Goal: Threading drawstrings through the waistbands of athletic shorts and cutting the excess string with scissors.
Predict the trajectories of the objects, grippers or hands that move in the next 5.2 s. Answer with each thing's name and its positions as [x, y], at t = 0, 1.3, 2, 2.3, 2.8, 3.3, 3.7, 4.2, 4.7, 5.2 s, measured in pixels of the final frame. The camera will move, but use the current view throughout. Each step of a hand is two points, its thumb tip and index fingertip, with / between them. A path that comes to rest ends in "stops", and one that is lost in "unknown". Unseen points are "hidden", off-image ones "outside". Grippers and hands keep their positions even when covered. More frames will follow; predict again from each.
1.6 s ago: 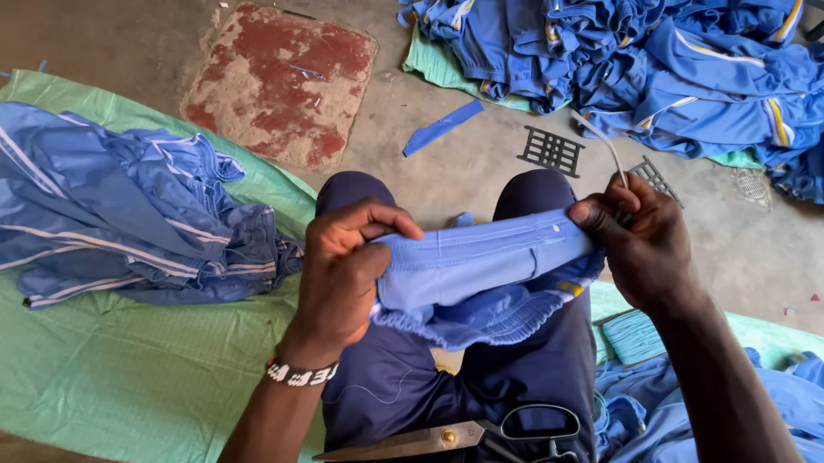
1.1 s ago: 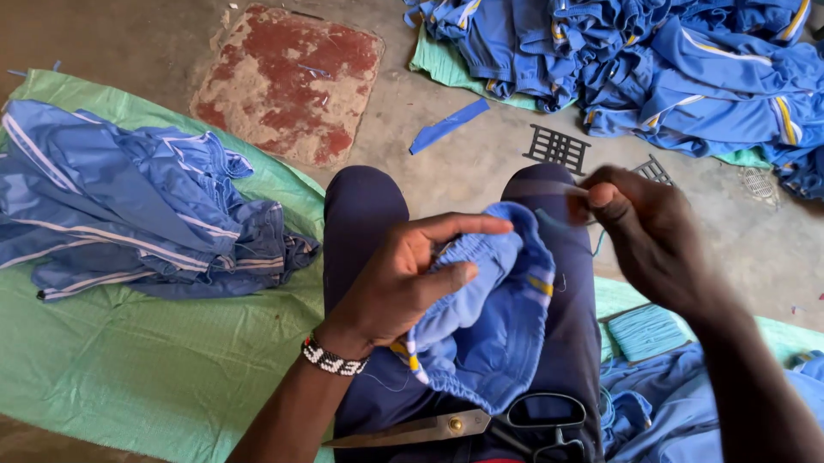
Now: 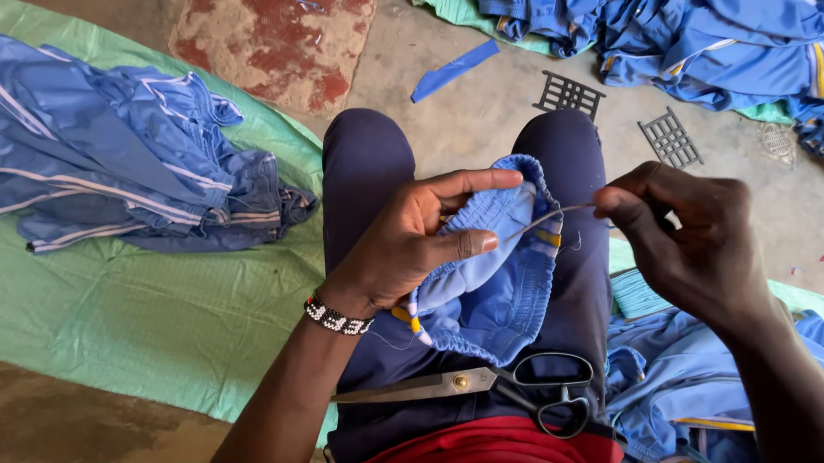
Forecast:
blue athletic shorts with yellow and white stripes: [489, 277] [507, 293] [500, 290] [502, 299] [510, 293] [521, 295] [520, 294] [518, 290] [516, 289] [513, 282]
long metal threading needle: [547, 216] [538, 214] [523, 236] [510, 236] [553, 229] [561, 244] [567, 241] [564, 242] [556, 240] [537, 230]
left hand: [499, 241]/[521, 182] [505, 264]/[531, 201] [501, 263]/[526, 199] [510, 271]/[540, 203] [502, 216]/[526, 220] [512, 217]/[526, 240] [520, 247]/[533, 243] [513, 237]/[527, 238] [513, 241]/[529, 235] [495, 242]/[528, 233]
right hand: [598, 199]/[599, 216] [592, 208]/[587, 237] [573, 239]/[577, 260] [553, 232]/[546, 239] [589, 254]/[626, 275] [606, 264]/[628, 274] [621, 254]/[629, 265] [608, 265]/[633, 277] [604, 257]/[633, 270] [582, 215]/[573, 235]

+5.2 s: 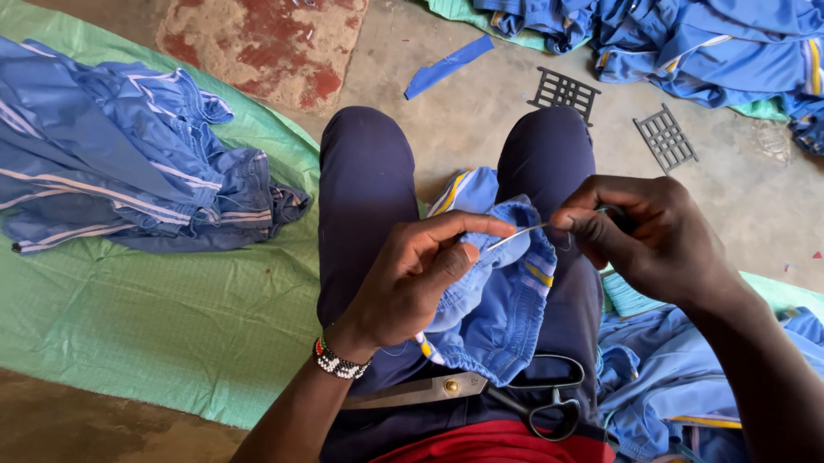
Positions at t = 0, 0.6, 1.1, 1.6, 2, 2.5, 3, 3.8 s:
blue athletic shorts with yellow and white stripes: [494, 286] [507, 310] [505, 290] [505, 244] [509, 249] [517, 261] [527, 235] [521, 250]
left hand: [475, 246]/[512, 235] [522, 270]/[549, 227] [517, 234]/[500, 235] [465, 231]/[475, 226] [480, 235]/[477, 225] [518, 211]/[486, 251] [456, 179]/[408, 233] [501, 234]/[495, 232]
right hand: [567, 216]/[559, 236] [521, 246]/[507, 208] [506, 249]/[517, 194] [550, 200]/[557, 194] [519, 212]/[542, 216] [619, 190]/[519, 213] [670, 164]/[666, 185] [548, 197]/[562, 208]

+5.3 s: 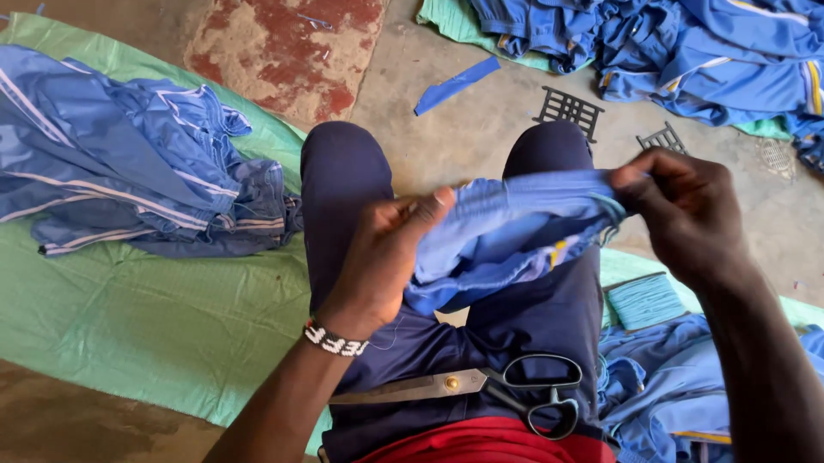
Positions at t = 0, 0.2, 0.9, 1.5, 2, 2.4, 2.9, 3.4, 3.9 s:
blue athletic shorts with yellow and white stripes: [509, 238] [466, 223] [431, 223] [548, 195] [515, 201] [414, 220] [415, 225] [423, 225] [414, 225]
large black-handled scissors: [465, 382] [465, 382] [465, 382] [465, 382] [465, 382] [465, 382] [465, 382] [465, 376] [539, 274]
light blue drawstring: [610, 212] [521, 168] [533, 190] [601, 249] [522, 258] [473, 263] [470, 275] stops
left hand: [447, 195]/[443, 230] [419, 187]/[418, 217] [420, 197]/[415, 222] [441, 227]/[452, 189] [433, 270]/[414, 171] [381, 243]/[337, 191] [357, 237]/[367, 229] [341, 238]/[349, 242] [363, 235]/[366, 235]
right hand: [619, 176]/[616, 190] [537, 187]/[567, 159] [620, 207]/[648, 152] [623, 132]/[673, 177] [563, 123]/[595, 113] [427, 168]/[433, 170] [508, 270]/[494, 267] [540, 422]/[486, 378] [603, 342]/[590, 276]

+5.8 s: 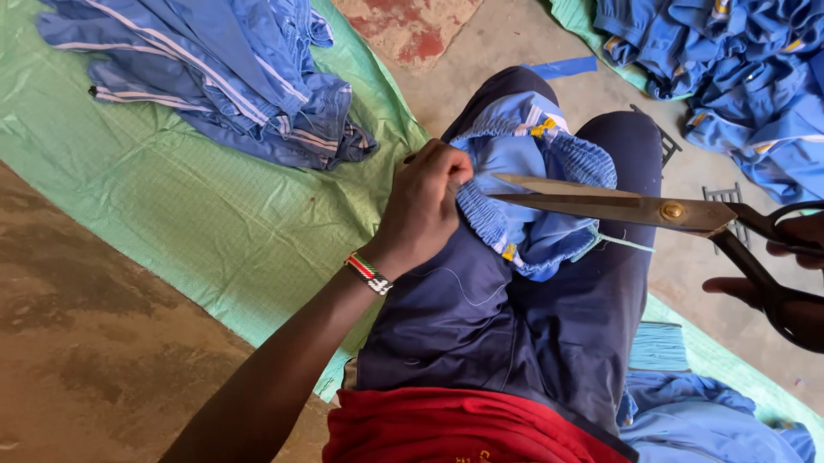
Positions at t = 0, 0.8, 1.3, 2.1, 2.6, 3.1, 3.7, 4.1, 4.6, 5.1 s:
blue athletic shorts with yellow and white stripes: [530, 180] [529, 174] [529, 174] [592, 200] [602, 188] [587, 197] [590, 192] [603, 212] [595, 209] [597, 207]
large black-handled scissors: hidden hidden [620, 274] [498, 345] stops
light blue drawstring: [608, 239] [608, 239] [608, 239] [635, 257] [681, 224] [635, 239] [644, 230] [646, 229] [649, 227] [652, 225]
left hand: [468, 170]/[467, 178] [469, 174]/[460, 186] [405, 141]/[399, 160] [618, 119]/[606, 116] [621, 128]/[623, 129] [547, 167]/[585, 153] [536, 166]/[579, 140] [603, 180]/[609, 187] [602, 173]/[593, 193] [622, 148]/[575, 192]

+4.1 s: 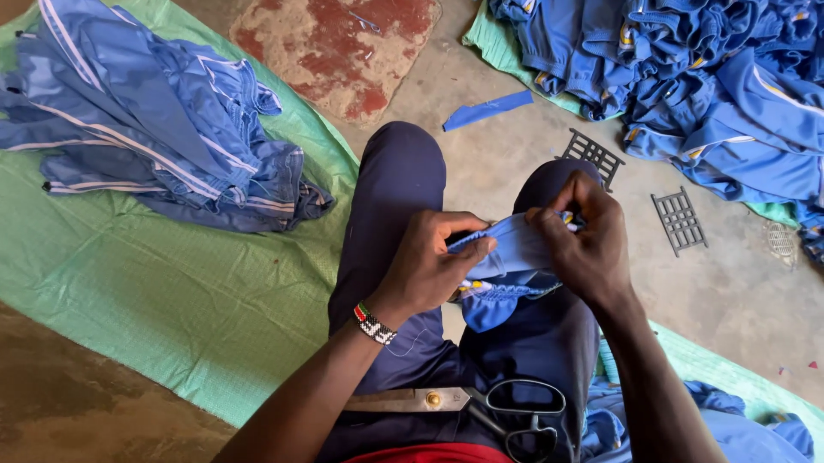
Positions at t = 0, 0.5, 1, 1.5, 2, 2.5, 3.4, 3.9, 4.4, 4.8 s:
blue athletic shorts with yellow and white stripes: [509, 264] [501, 262] [500, 261] [521, 238] [535, 197] [530, 227] [511, 222] [537, 224] [531, 224] [553, 197]
light blue drawstring: [548, 275] [549, 275] [549, 273] [582, 270] [632, 264] hidden hidden hidden [573, 263] [609, 224]
left hand: [494, 240]/[500, 245] [491, 233]/[490, 250] [503, 210]/[471, 253] [492, 163]/[425, 208] [504, 119]/[437, 171] [528, 172]/[518, 180] [507, 184]/[511, 158] [525, 203]/[536, 191] [534, 182]/[489, 217] [511, 160]/[448, 202]
right hand: [535, 210]/[548, 214] [528, 200]/[542, 211] [598, 187]/[527, 222] [582, 196]/[610, 184] [641, 227]/[662, 70] [551, 157]/[567, 153] [502, 179]/[518, 163] [579, 167]/[590, 180] [602, 169]/[555, 197] [655, 167]/[660, 167]

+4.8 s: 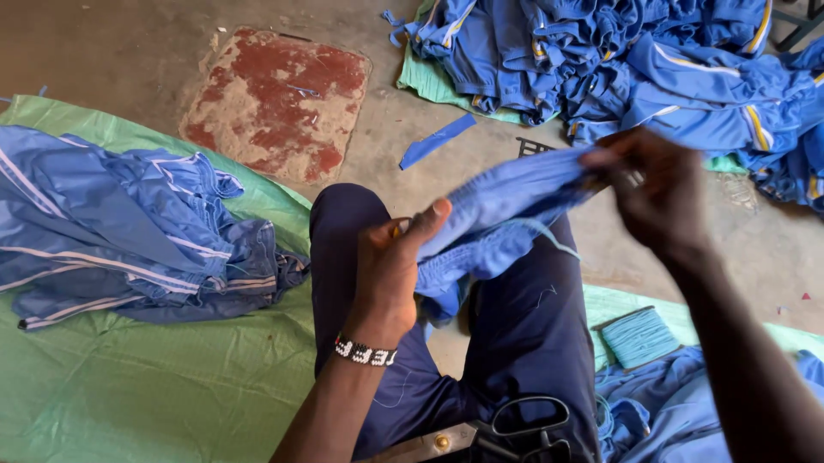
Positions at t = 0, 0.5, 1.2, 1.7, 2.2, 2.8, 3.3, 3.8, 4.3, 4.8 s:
blue athletic shorts with yellow and white stripes: [496, 225] [514, 248] [487, 225] [474, 224] [492, 254] [488, 270] [499, 273] [473, 268] [438, 251] [441, 276]
long metal threading needle: hidden hidden hidden hidden hidden hidden hidden [427, 228] [425, 217] [422, 205]
light blue drawstring: [551, 237] [540, 252] [521, 277] [487, 269] [494, 296] [500, 318] [484, 328] [490, 346] [547, 300] [551, 298]
left hand: [445, 206]/[400, 256] [474, 297]/[437, 350] [460, 175]/[448, 170] [407, 226]/[416, 198] [472, 221]/[471, 196] [472, 246]/[473, 252] [477, 258]/[478, 271] [435, 230]/[417, 205] [444, 213]/[433, 205] [421, 213]/[443, 220]
right hand: [577, 175]/[581, 174] [600, 134]/[605, 124] [513, 151]/[545, 168] [515, 167]/[527, 170] [477, 227]/[490, 204] [491, 232]/[490, 221] [501, 212]/[515, 214] [504, 217]/[489, 235] [444, 255]/[426, 270] [438, 255]/[425, 245]

